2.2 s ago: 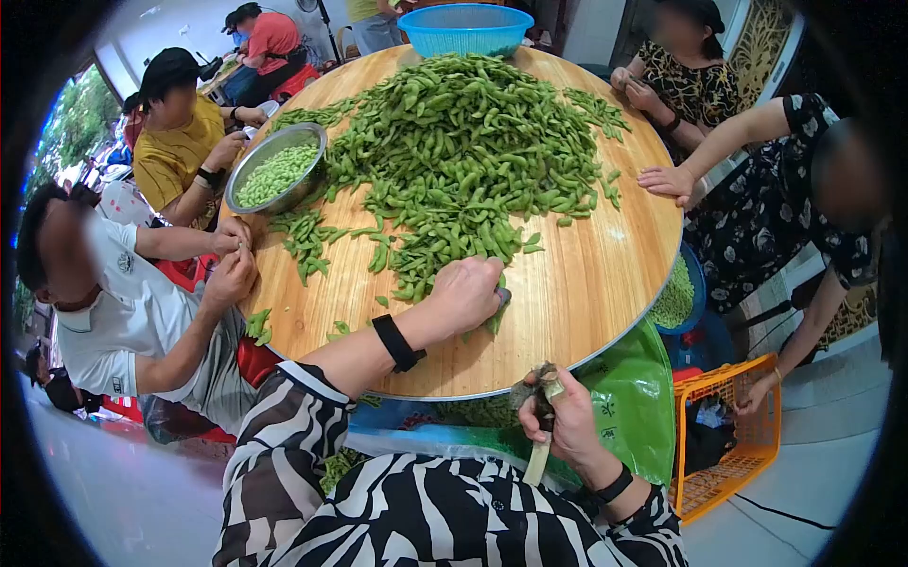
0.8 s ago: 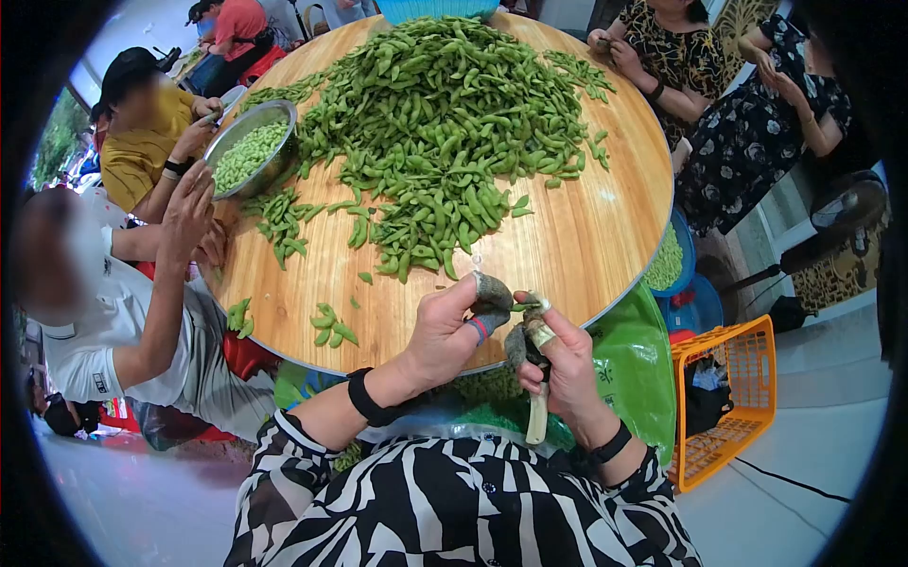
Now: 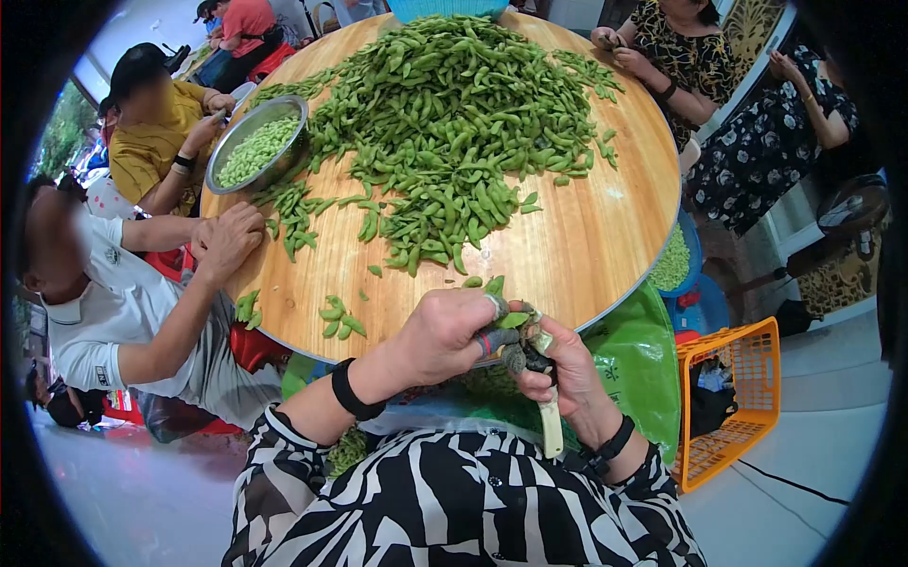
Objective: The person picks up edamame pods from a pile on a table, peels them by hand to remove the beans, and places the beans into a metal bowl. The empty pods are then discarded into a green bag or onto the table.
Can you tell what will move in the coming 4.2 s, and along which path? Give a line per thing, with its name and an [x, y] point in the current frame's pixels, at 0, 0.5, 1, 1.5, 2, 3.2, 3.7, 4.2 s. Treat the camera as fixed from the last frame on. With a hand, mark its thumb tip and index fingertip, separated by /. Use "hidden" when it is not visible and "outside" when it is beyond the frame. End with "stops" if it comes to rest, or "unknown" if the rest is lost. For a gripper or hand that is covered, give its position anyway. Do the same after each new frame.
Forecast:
small knife with pale handle: [549, 403] [545, 395] [553, 382] hidden hidden [548, 401] [565, 390] [549, 384]
green edamame pod: [514, 319] [509, 316] [512, 323] [504, 335] [514, 333] [511, 340] hidden hidden
left hand: [503, 339]/[516, 308] [492, 301]/[501, 313] [500, 320]/[510, 325] [489, 350]/[508, 339] [509, 335]/[514, 319] [503, 342]/[511, 333] [366, 333]/[370, 313] [466, 287]/[472, 271]
right hand: [539, 332]/[510, 306] [531, 335]/[505, 312] [539, 330]/[525, 310] [520, 351]/[533, 322] [521, 354]/[527, 341] [530, 355]/[508, 324] [545, 351]/[529, 332] [536, 341]/[516, 320]

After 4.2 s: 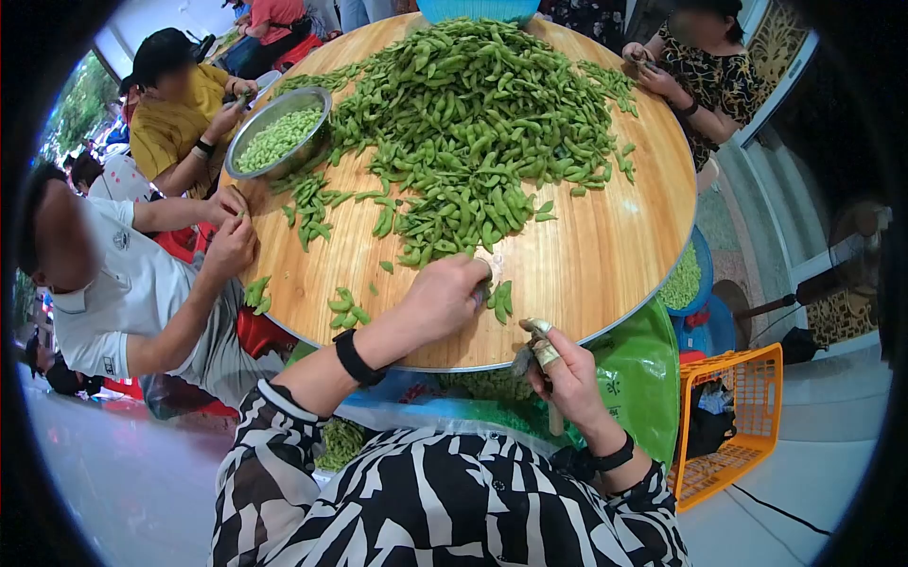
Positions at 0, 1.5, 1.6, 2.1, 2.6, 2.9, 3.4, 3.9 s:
left hand: [476, 290]/[483, 274] [520, 353]/[525, 356] [499, 366]/[504, 361] [472, 334]/[487, 322] [491, 312]/[500, 295] [514, 328]/[521, 299] [506, 320]/[505, 287] [514, 314]/[516, 291]
right hand: [541, 348]/[523, 327] [531, 371]/[533, 345] [533, 380]/[534, 357] [555, 344]/[539, 326] [550, 342]/[530, 319] [540, 334]/[522, 304] [530, 336]/[513, 309] [540, 346]/[516, 323]

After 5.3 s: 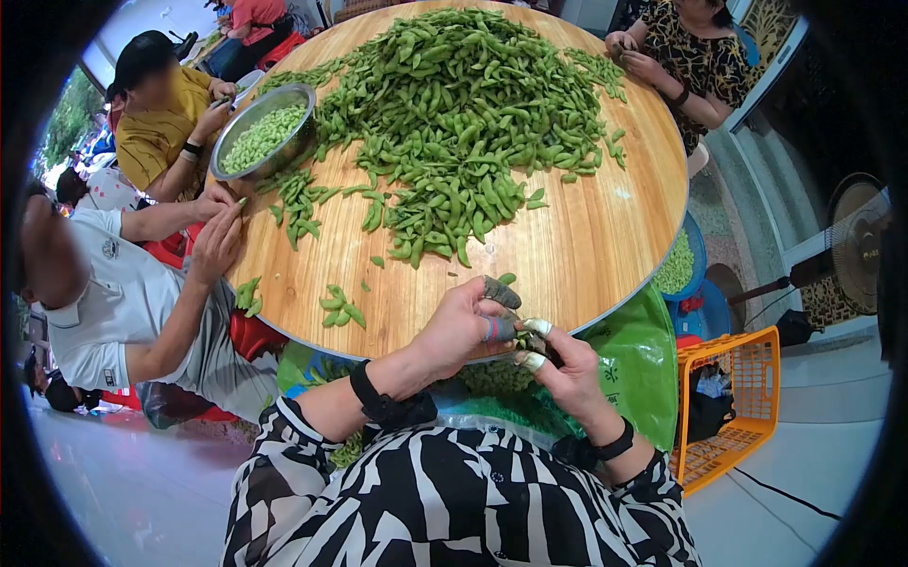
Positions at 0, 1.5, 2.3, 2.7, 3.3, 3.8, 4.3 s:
small knife with pale handle: [548, 356] [544, 393] hidden hidden hidden [564, 380] [550, 375]
green edamame pod: hidden hidden hidden hidden [484, 297] [505, 295] [527, 292]
left hand: [514, 319]/[515, 295] [511, 330]/[502, 286] [512, 329]/[510, 304] [519, 336]/[521, 314] [343, 409]/[363, 396] [484, 287]/[483, 274] [511, 302]/[512, 295]
right hand: [529, 354]/[521, 326] [536, 348]/[516, 317] [527, 370]/[521, 342] [535, 370]/[536, 350] [527, 382]/[528, 372] [571, 324]/[546, 311] [548, 325]/[533, 293]

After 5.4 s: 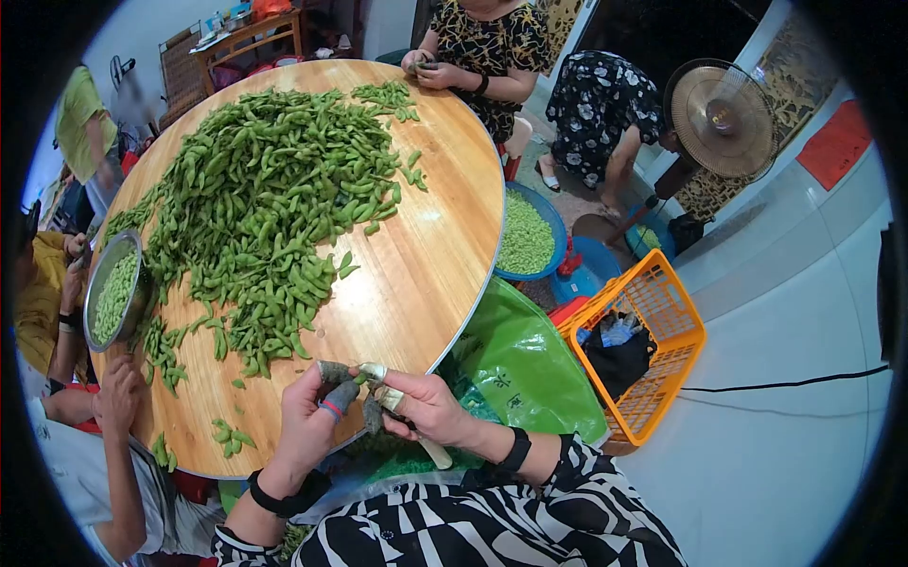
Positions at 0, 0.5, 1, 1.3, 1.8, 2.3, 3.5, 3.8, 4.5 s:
small knife with pale handle: [414, 431] [427, 439] [416, 447] [413, 436] hidden hidden [397, 447] [395, 449] hidden
green edamame pod: [359, 378] [374, 385] [362, 397] [370, 404] [368, 430] [309, 485] hidden hidden hidden
green edamame pod: hidden hidden hidden hidden [308, 399] [308, 399] [342, 401] [341, 411] [355, 419]
left hand: [352, 386]/[354, 375] [363, 394]/[367, 385] [353, 410]/[352, 393] [356, 409]/[355, 420] [361, 411]/[369, 425] [305, 501]/[298, 492] [341, 403]/[343, 388] [336, 409]/[343, 395] [350, 413]/[358, 411]
right hand: [386, 394]/[355, 367] [394, 393]/[363, 379] [379, 402]/[355, 390] [374, 410]/[372, 393] [380, 428]/[373, 411] [395, 443]/[378, 434] [367, 409]/[344, 387] [366, 412]/[338, 388] [375, 424]/[353, 399]

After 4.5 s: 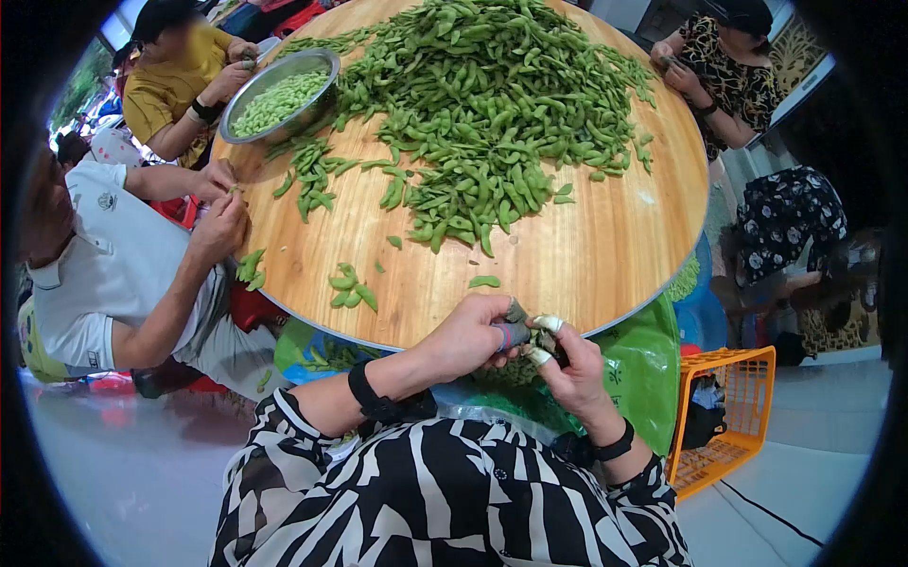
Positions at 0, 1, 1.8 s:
green edamame pod: [485, 281] [485, 281] [542, 306]
left hand: [519, 332]/[527, 334] [467, 269]/[474, 257] [532, 317]/[530, 288]
right hand: [534, 354]/[534, 320] [552, 326]/[532, 295] [563, 327]/[537, 299]

